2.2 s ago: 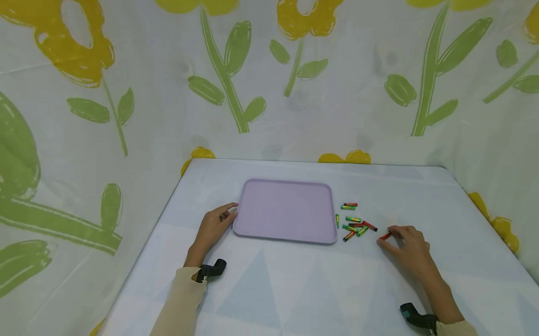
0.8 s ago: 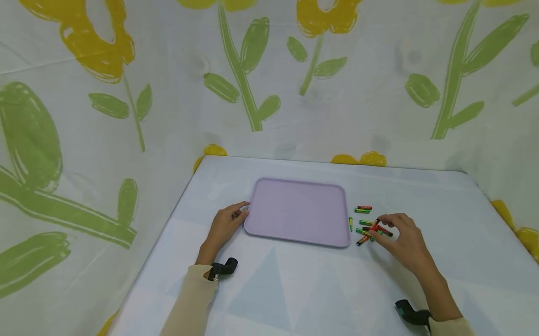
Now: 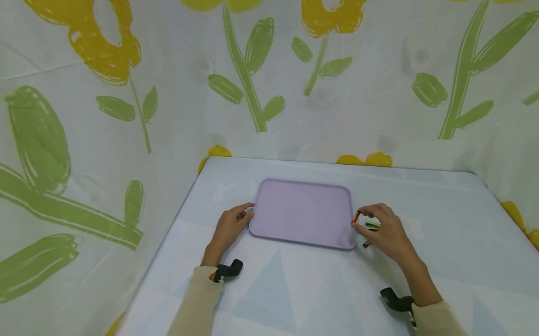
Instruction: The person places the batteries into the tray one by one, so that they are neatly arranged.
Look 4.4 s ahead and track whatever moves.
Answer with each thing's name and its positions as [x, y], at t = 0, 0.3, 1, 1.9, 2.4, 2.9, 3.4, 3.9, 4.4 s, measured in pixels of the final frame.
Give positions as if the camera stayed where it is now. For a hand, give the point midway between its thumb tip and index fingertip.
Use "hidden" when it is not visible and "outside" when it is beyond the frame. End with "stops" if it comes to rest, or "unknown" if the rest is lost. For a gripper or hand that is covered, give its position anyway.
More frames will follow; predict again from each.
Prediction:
red and black battery: [356, 217] [349, 216] [332, 212] [315, 209] [305, 210] [296, 208] [285, 206] [275, 206] [268, 207]
right hand: [355, 221] [349, 219] [331, 216] [314, 213] [304, 212] [295, 212] [284, 210] [273, 209] [266, 210]

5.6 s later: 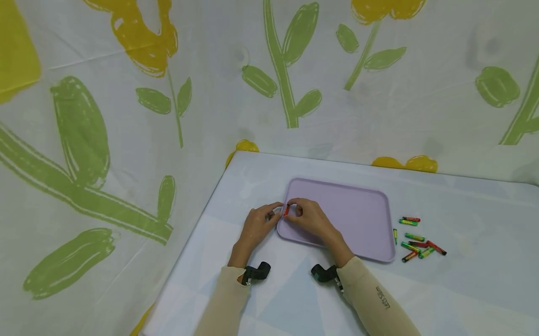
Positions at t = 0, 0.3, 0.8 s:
right hand: [284, 212] [283, 212] [296, 210]

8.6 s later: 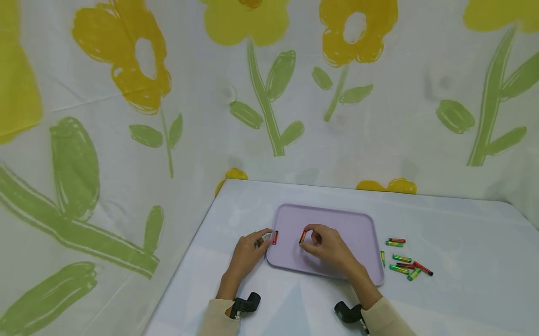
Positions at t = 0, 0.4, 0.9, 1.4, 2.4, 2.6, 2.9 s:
red and black battery: [302, 237] [296, 237] [286, 236] [281, 237] stops
right hand: [301, 241] [294, 241] [284, 240] [279, 240] [286, 236] [293, 237] [305, 241]

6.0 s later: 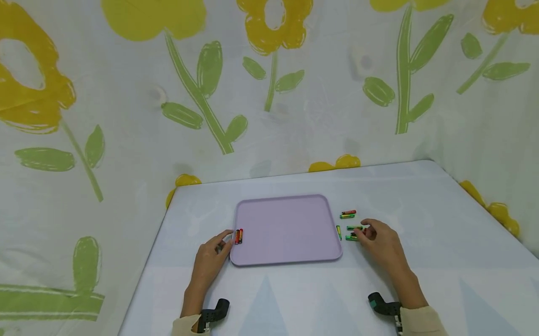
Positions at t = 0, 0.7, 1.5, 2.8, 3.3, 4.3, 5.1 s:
red and black battery: hidden [372, 231] [377, 231] [365, 224] [347, 223] [311, 224] [289, 225]
right hand: [358, 229] [375, 234] [376, 234] [363, 229] [344, 227] [310, 230] [287, 230]

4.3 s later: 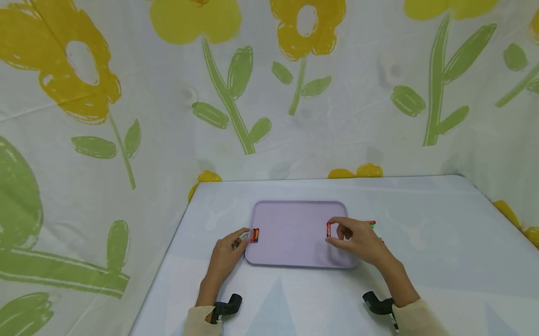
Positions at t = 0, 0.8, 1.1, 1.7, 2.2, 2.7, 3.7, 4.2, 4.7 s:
red and black battery: [328, 230] [306, 229] [299, 228] [285, 230] [273, 231] [266, 231] [260, 234] stops
right hand: [327, 236] [303, 234] [297, 234] [282, 235] [270, 236] [263, 236] [258, 239] [257, 238] [278, 231]

